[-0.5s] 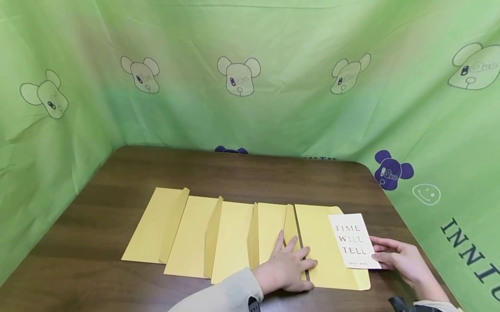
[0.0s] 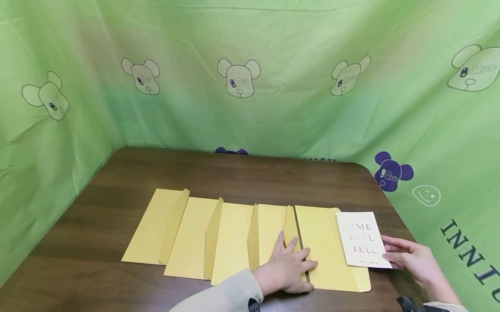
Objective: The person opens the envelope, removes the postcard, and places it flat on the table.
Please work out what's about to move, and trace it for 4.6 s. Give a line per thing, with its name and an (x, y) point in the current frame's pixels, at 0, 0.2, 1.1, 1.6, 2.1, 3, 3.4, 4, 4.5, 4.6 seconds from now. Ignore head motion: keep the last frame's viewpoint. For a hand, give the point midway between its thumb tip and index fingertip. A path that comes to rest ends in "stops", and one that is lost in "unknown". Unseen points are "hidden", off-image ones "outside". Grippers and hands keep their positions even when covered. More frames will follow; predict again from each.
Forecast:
white "TIME WILL TELL" postcard: (362, 239) (362, 235) (344, 211) (337, 200) (334, 191) (326, 181) (321, 179) (317, 180) (314, 183) (314, 184)
right hand: (395, 248) (394, 243) (374, 219) (366, 206) (362, 199) (352, 187) (347, 184) (344, 185) stops

